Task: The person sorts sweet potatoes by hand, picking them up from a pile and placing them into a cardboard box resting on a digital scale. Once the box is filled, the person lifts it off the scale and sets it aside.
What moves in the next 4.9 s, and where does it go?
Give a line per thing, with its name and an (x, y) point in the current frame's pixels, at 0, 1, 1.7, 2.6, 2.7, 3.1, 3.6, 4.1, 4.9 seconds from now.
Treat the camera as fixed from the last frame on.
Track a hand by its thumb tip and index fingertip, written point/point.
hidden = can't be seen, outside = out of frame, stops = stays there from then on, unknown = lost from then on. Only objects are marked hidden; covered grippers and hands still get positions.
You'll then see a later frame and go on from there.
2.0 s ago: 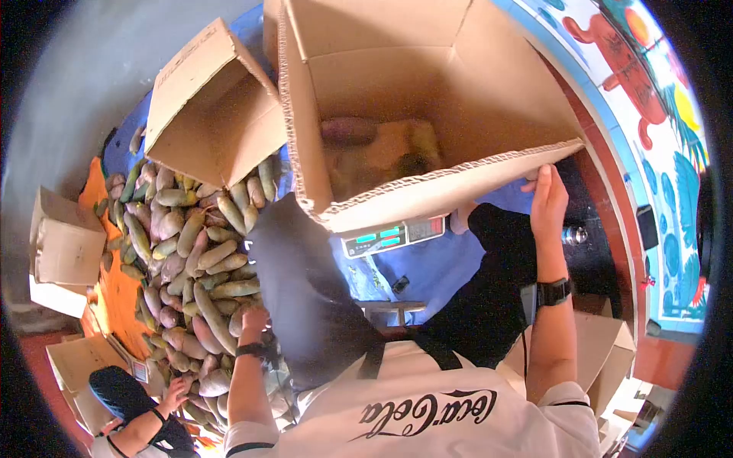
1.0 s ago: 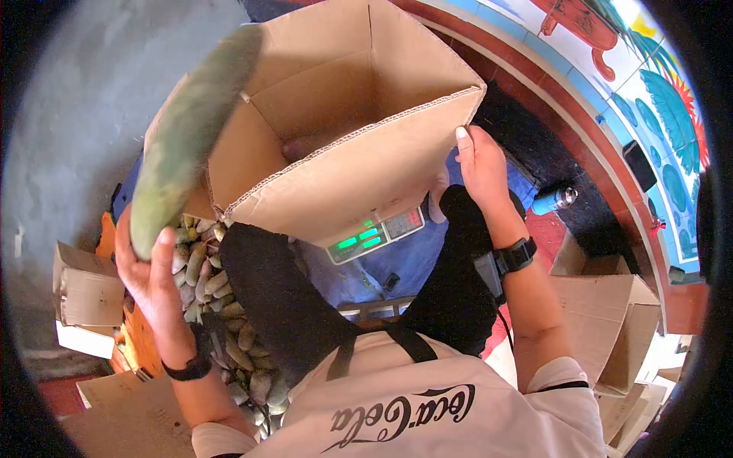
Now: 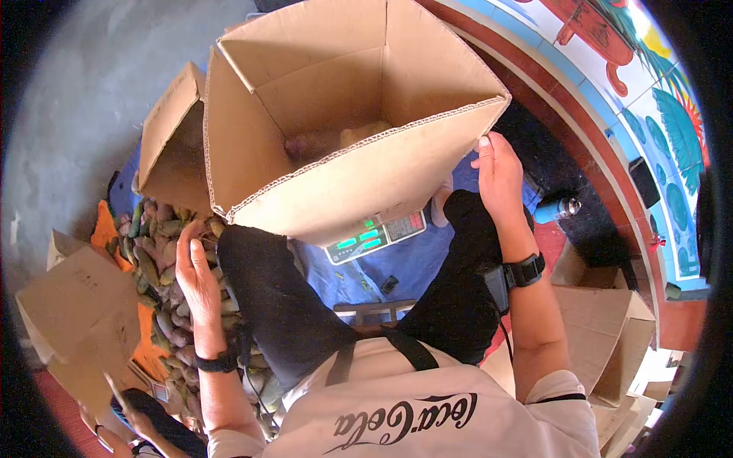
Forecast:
long curved olive-brown sweet potato: (213, 331) (213, 331) (208, 322) (241, 313) (246, 309) (207, 301) (88, 228) hidden hidden
left hand: (192, 239)/(195, 224) (238, 299)/(239, 296) (219, 329)/(199, 325) (245, 321)/(228, 313) (253, 323)/(237, 313) (224, 306)/(203, 302) (75, 255)/(54, 243) (256, 160)/(232, 117) (205, 274)/(202, 270)

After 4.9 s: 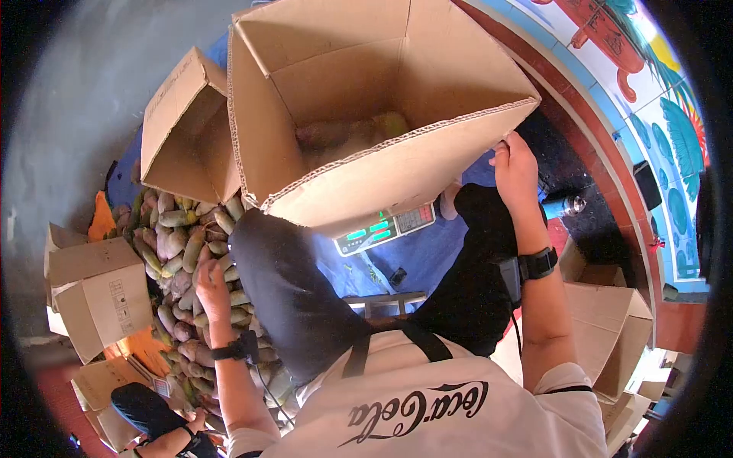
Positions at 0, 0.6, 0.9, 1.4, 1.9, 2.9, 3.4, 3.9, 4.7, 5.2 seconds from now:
purple sweet potato: (214, 342) (214, 342) (214, 342) (214, 342) (212, 338) (226, 340) (238, 327) (126, 227) hidden hidden
left hand: (214, 267)/(211, 263) (263, 331)/(251, 327) (263, 330)/(251, 328) (262, 334)/(256, 331) (227, 336)/(207, 325) (231, 332)/(224, 334) (237, 324)/(219, 323) (140, 246)/(101, 242) (192, 249)/(200, 245) (241, 338)/(240, 336)

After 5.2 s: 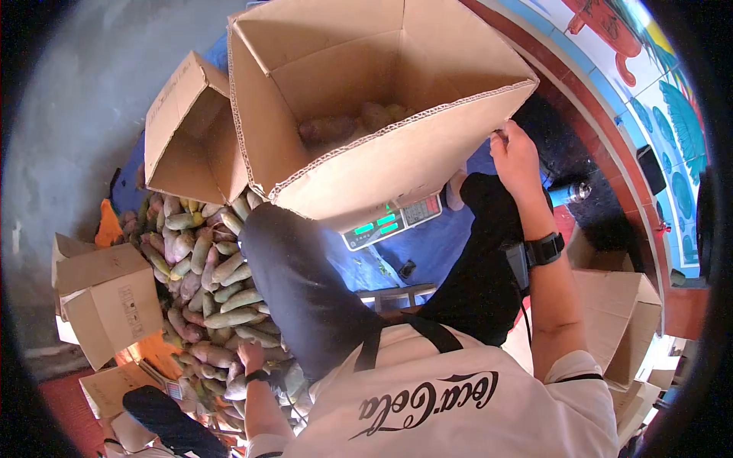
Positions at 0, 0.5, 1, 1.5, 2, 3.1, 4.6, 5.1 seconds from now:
left hand: (252, 337)/(251, 335) (279, 368)/(265, 364) (276, 367)/(268, 363) (274, 362)/(260, 359) (278, 347)/(261, 340) (256, 321)/(254, 318) (210, 252)/(214, 243) (299, 263)/(246, 228)

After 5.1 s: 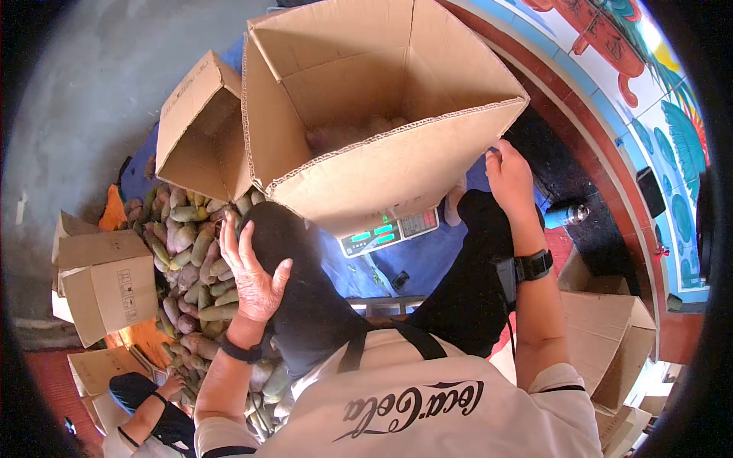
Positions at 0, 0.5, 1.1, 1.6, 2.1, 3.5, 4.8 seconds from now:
long mottled green sweet potato: (218, 294) (218, 294) (218, 294) (218, 294) (229, 283) (262, 112) (319, 117)
left hand: (291, 257)/(246, 220) (270, 258)/(222, 228) (254, 312)/(241, 308) (273, 304)/(260, 294) (277, 289)/(257, 283) (224, 187)/(230, 160) (274, 307)/(275, 305)

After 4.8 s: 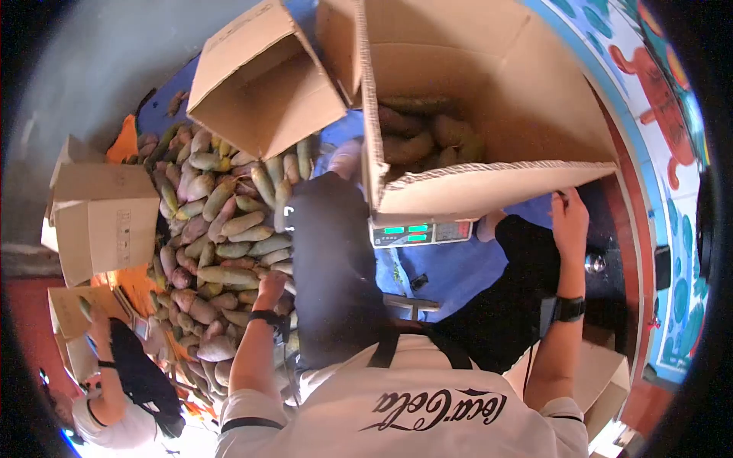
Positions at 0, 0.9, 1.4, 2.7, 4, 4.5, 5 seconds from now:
pale green sweet potato with a thin root: (282, 206) (282, 206) (282, 206) (282, 206) (284, 201) (283, 202) (286, 236)
left hand: (281, 281)/(283, 278) (268, 290)/(256, 283) (245, 330)/(227, 320) (250, 306)/(244, 297) (290, 219)/(273, 205) (291, 224)/(272, 217) (293, 246)/(287, 254)

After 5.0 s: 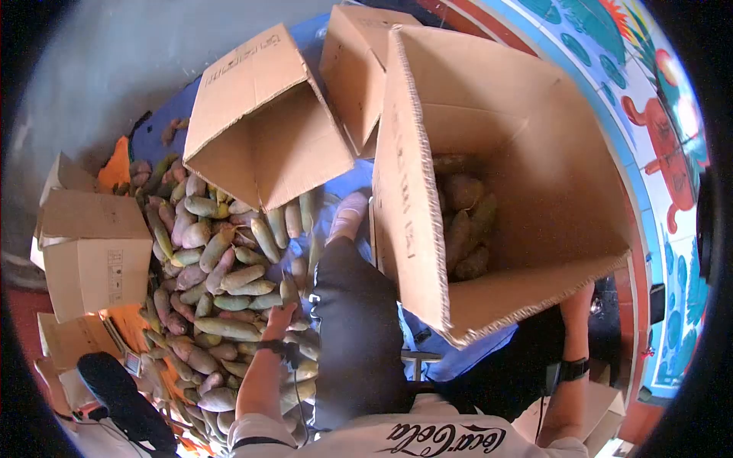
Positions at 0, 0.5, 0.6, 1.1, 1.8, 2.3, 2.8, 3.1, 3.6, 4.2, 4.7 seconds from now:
pale green sweet potato with a thin root: (289, 293) (252, 265) (248, 259) (513, 230) hidden hidden hidden hidden hidden hidden hidden
left hand: (296, 303)/(289, 310) (242, 295)/(240, 281) (235, 306)/(225, 270) (426, 295)/(401, 218) (277, 311)/(280, 308) (288, 332)/(288, 331) (256, 323)/(260, 320) (268, 330)/(269, 323) (297, 334)/(277, 298) (371, 358)/(349, 318) (430, 373)/(415, 336)
right hand: (564, 275)/(570, 266) (564, 271)/(569, 266) (565, 273)/(570, 266) (565, 274)/(569, 266) (568, 274)/(569, 267) (566, 272)/(565, 264) (565, 270)/(565, 267) (568, 274)/(566, 274) (566, 272)/(565, 271) (601, 304)/(596, 298) (605, 360)/(606, 359)

